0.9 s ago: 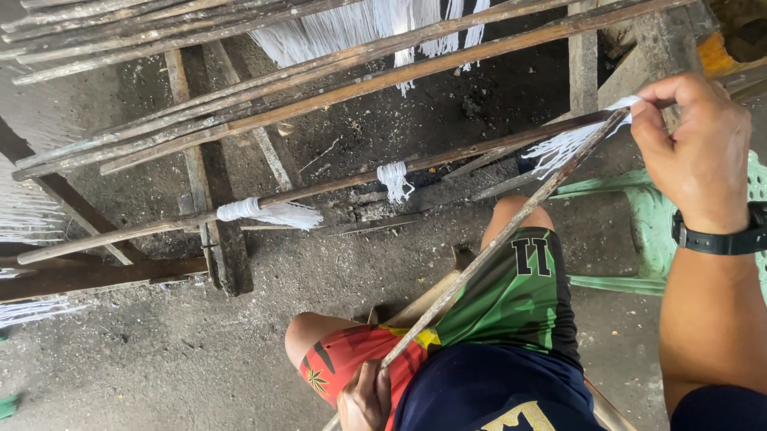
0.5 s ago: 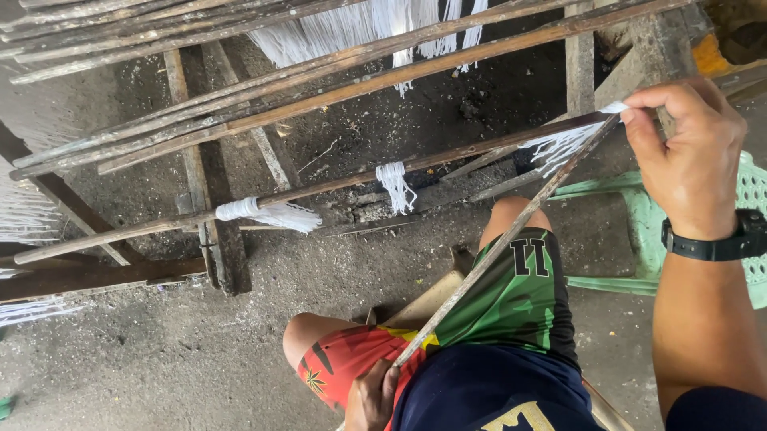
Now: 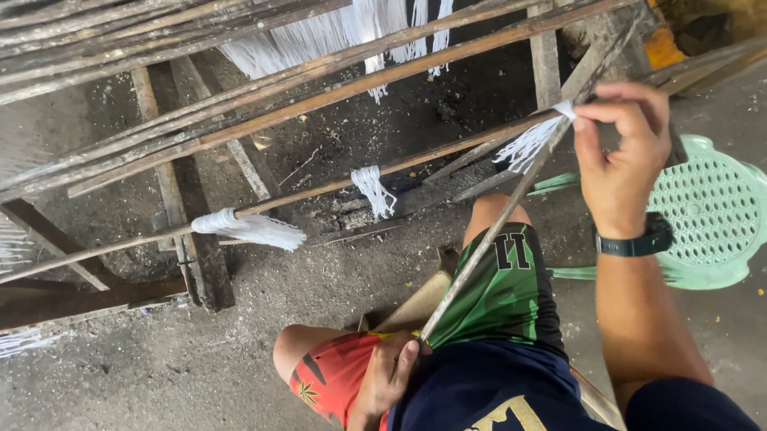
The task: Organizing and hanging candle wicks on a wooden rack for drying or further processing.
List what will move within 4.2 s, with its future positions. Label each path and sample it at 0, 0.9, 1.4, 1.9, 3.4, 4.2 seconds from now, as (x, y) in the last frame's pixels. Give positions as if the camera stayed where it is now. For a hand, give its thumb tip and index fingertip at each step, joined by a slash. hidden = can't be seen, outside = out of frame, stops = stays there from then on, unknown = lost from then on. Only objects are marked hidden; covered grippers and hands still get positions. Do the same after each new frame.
pale weathered wooden stick: (515, 201) (545, 241) (567, 251) (632, 284) (347, 1) outside
long brown wooden rod: (342, 183) (399, 152) (370, 162) (399, 160) stops
white wick bundle: (536, 135) (594, 159) hidden hidden (438, 59) (413, 37)
white wick bundle: (374, 190) (374, 190) (351, 208) (379, 204) stops
left hand: (413, 342)/(428, 354) (346, 191)/(332, 168) (343, 187)/(328, 174) (425, 415)/(427, 377) (202, 60)/(197, 47) (288, 59)/(262, 18)
right hand: (581, 110)/(584, 112) (691, 63)/(645, 48) unknown

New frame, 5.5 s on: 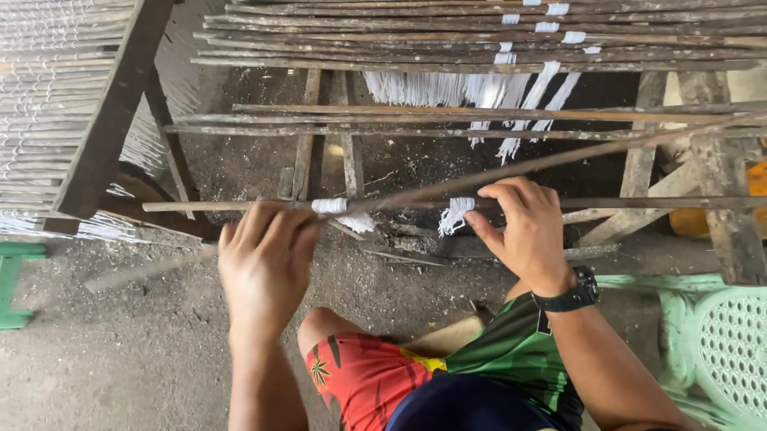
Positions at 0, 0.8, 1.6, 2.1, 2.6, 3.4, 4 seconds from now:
orange-brown wooden stick: (437, 189) (438, 193) (505, 199) (467, 253) (461, 264) (472, 299) (540, 262)
white wick bundle: (455, 214) (474, 215) (570, 207) (601, 215) (565, 204) stops
left hand: (319, 225)/(315, 218) (383, 295)/(388, 278) (373, 339)/(372, 346) (367, 350)/(359, 362) (357, 362)/(350, 366) (365, 373)/(355, 380) (423, 373)/(424, 375)
right hand: (469, 212)/(483, 194) (490, 207)/(503, 193) (598, 198)/(615, 184) (636, 189)/(636, 193) (643, 182)/(643, 185) (632, 179)/(630, 176) (649, 194)/(612, 192)

